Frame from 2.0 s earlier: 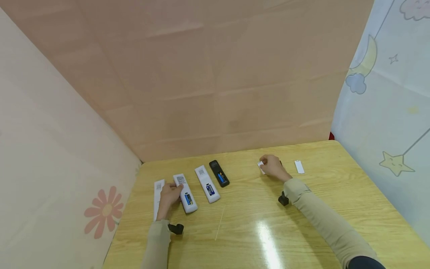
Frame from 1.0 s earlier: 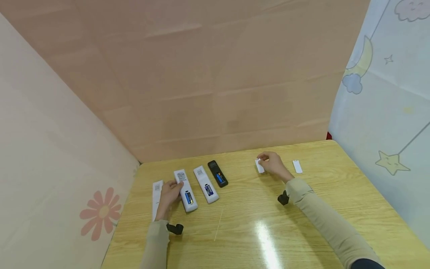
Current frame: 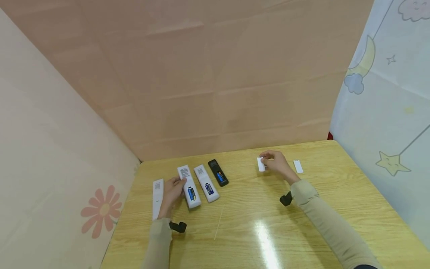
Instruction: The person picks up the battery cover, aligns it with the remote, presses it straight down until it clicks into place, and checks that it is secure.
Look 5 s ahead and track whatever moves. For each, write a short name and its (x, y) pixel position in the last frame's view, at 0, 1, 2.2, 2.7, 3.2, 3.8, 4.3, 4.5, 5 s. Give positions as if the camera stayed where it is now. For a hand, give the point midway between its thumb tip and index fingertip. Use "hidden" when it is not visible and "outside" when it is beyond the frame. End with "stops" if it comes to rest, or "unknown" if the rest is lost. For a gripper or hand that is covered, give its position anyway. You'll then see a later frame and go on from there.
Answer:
white remote with printed label: (189, 187) (194, 184) (204, 182) (209, 182) (215, 182) (220, 180) (223, 178) stops
white battery cover: (261, 164) (259, 167) (254, 166) (252, 167) (251, 167) (248, 168) (246, 169) (245, 170) (240, 172)
left hand: (184, 179) (190, 178) (201, 175) (208, 175) (212, 174) (218, 172) (221, 170) stops
right hand: (265, 159) (263, 161) (257, 162) (255, 161) (254, 161) (251, 163) (249, 163) (248, 164) (243, 167)

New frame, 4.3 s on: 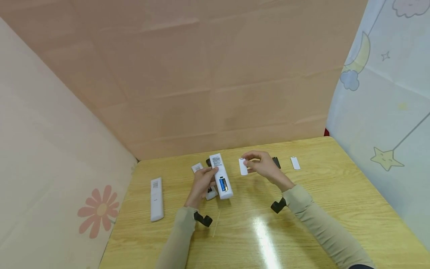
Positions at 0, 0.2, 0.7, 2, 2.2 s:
white battery cover: (243, 167) (242, 167) (238, 170) (230, 179) (230, 179)
right hand: (247, 161) (245, 162) (241, 165) (233, 173) (233, 174)

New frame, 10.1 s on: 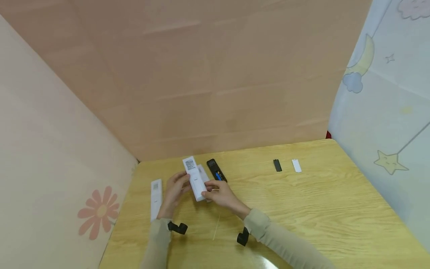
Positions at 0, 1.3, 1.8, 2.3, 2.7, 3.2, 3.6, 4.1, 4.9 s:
white remote with printed label: (196, 179) (186, 188) (183, 191) (180, 192) stops
white battery cover: (198, 187) (187, 196) (185, 199) stops
left hand: (191, 175) (180, 186) (177, 188) (175, 190) (176, 191) (176, 192) (176, 193) (176, 194) (181, 186)
right hand: (204, 191) (192, 200) (189, 203) (187, 204) (186, 203) (184, 206) (184, 207) (186, 206) (198, 192)

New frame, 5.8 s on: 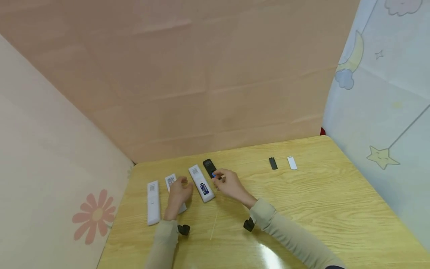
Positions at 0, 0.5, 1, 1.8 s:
left hand: (191, 182) (200, 184) (201, 181) (200, 179)
right hand: (215, 179) (228, 170) (241, 159) (258, 155)

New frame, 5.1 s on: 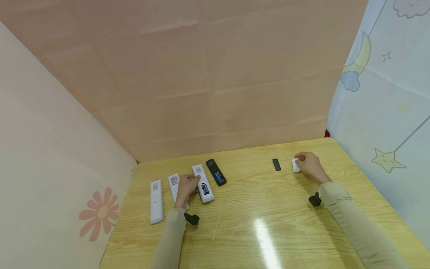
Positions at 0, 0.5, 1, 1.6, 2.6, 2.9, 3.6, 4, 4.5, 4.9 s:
white remote with QR code: (203, 184) (204, 183) (204, 182) (205, 182) (208, 179) (208, 179) (211, 177) (213, 177) (215, 176) (217, 177)
white battery cover: (296, 165) (290, 165) (282, 166) (277, 165) (270, 165) (268, 165) (262, 167) (260, 167) (258, 170) (254, 172)
left hand: (199, 177) (200, 177) (201, 176) (202, 175) (204, 172) (205, 172) (208, 169) (210, 169) (212, 169) (213, 169)
right hand: (301, 159) (295, 160) (288, 160) (282, 160) (275, 161) (273, 160) (266, 162) (264, 163) (262, 165) (257, 167)

